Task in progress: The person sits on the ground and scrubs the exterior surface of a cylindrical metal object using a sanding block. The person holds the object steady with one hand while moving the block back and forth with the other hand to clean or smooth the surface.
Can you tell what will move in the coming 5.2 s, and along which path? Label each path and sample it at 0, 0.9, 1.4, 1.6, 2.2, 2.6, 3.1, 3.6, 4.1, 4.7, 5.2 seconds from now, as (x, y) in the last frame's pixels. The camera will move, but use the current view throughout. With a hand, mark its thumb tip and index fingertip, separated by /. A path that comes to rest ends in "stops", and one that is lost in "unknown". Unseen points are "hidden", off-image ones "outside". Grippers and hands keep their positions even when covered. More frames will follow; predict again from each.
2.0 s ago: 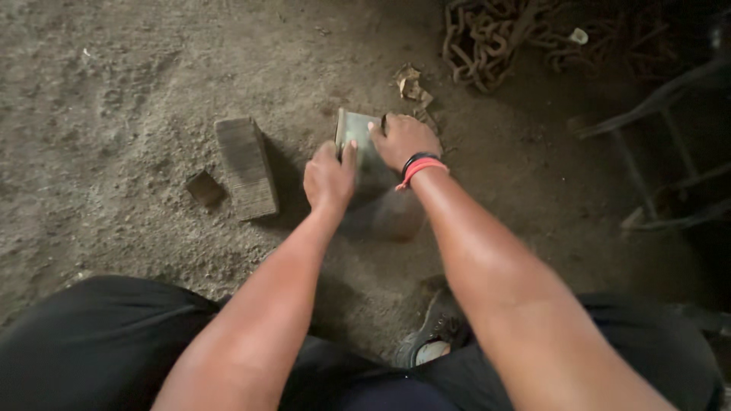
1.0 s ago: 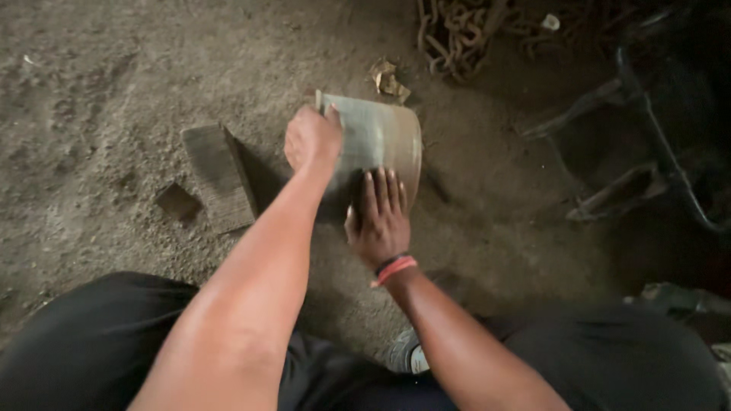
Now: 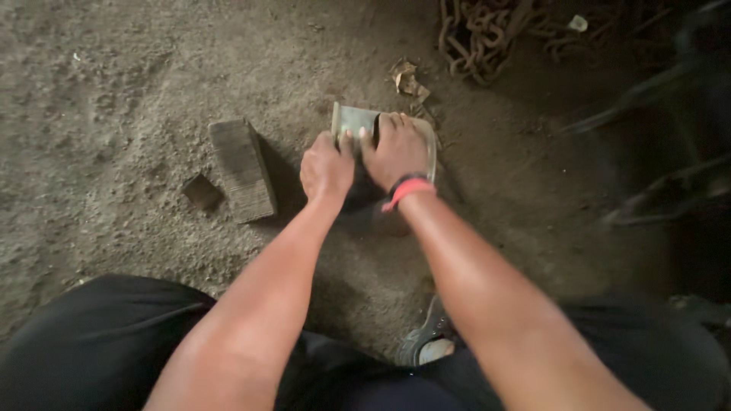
dark sanding pad: (378, 129) (381, 123) (394, 129) (393, 127) hidden hidden hidden hidden hidden hidden hidden
left hand: (349, 133)/(336, 147) (349, 139)/(332, 153) (348, 125)/(335, 138) (346, 130)/(333, 146) (348, 133)/(337, 148) (344, 109)/(339, 125) (342, 123)/(338, 136) (342, 132)/(338, 144) (342, 135)/(336, 147) (344, 124)/(339, 136) (348, 110)/(342, 121)
right hand: (364, 132)/(382, 121) (370, 130)/(386, 128) (380, 132)/(401, 124) (384, 122)/(398, 120) (377, 122)/(389, 125) (368, 180)/(385, 152) (368, 189)/(380, 161) (368, 138)/(379, 125) (378, 126)/(384, 127) (380, 134)/(388, 127) (375, 190)/(388, 159)

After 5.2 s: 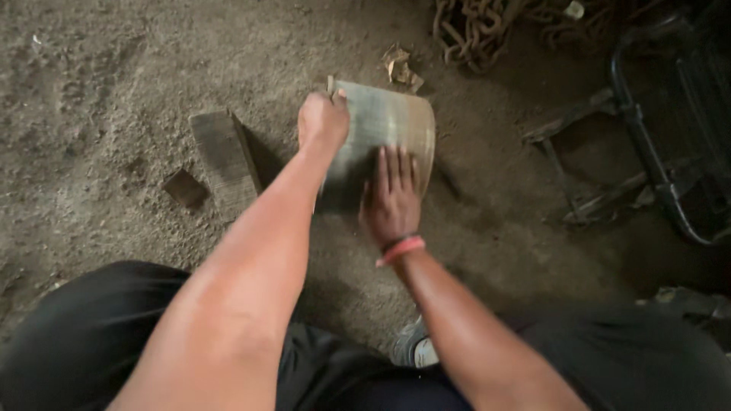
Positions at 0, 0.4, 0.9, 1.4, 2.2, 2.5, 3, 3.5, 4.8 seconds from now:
cylindrical metal pot: (376, 147) (371, 156) (375, 146) (373, 147) (372, 149) (368, 162) (376, 145) stops
dark sanding pad: hidden hidden hidden hidden hidden (374, 117) (381, 109) (388, 100) (389, 123)
left hand: (340, 95)/(333, 107) (333, 118)/(326, 132) (340, 95)/(334, 107) (335, 87)/(329, 102) (337, 89)/(329, 105) (335, 115)/(327, 124) (342, 88)/(330, 101) (339, 103)/(328, 117) (338, 103)/(329, 116)
right hand: (370, 183)/(383, 150) (373, 105)/(380, 107) (379, 136)/(393, 111) (370, 191)/(387, 158) (371, 180)/(385, 147) (371, 111)/(378, 114) (376, 189)/(390, 154) (384, 100)/(392, 101) (382, 122)/(392, 103)

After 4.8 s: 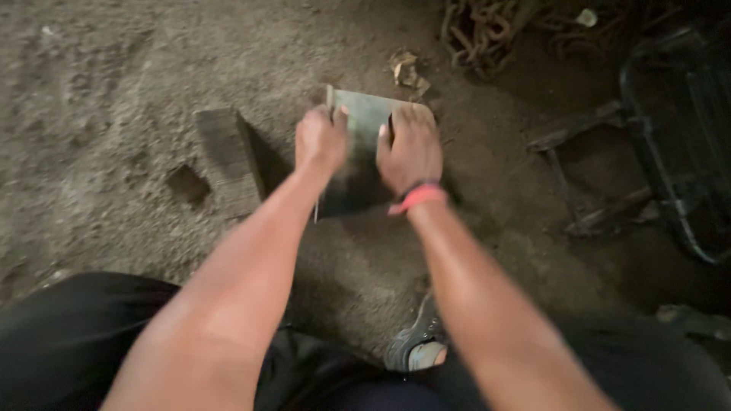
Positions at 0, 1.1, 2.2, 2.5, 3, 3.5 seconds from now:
cylindrical metal pot: (376, 154) (373, 174) (377, 148) (379, 146) (376, 156) (374, 156)
left hand: (341, 109)/(332, 121) (333, 145)/(326, 158) (339, 93)/(335, 110) (347, 84)/(338, 99) (334, 114)/(332, 127) (338, 111)/(333, 124)
right hand: (385, 129)/(396, 110) (392, 117)/(394, 122) (389, 142)/(397, 117) (386, 150)/(404, 119) (384, 111)/(394, 113) (386, 99)/(398, 108)

